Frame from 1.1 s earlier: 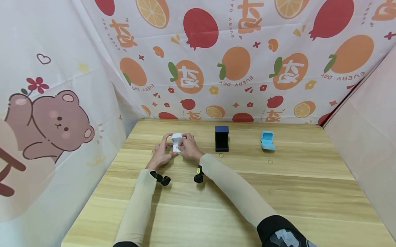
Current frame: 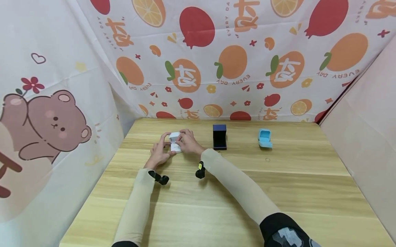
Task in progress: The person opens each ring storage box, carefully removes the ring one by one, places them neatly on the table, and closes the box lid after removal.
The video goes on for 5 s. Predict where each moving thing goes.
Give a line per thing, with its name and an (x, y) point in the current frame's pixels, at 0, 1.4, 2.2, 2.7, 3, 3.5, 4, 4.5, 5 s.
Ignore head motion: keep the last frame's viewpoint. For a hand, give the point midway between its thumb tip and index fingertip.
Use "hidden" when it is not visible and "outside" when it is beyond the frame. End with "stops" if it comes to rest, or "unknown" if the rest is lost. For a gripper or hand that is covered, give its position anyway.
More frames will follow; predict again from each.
right hand: (166, 143) (167, 145) (168, 149) (168, 152) (168, 154) (168, 156) stops

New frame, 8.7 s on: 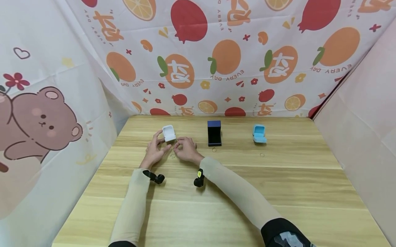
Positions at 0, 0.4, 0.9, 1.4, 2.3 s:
left hand: (155, 137) (155, 138) (155, 137) (153, 136) (163, 117)
right hand: (163, 151) (163, 151) (163, 150) (164, 147) (175, 116)

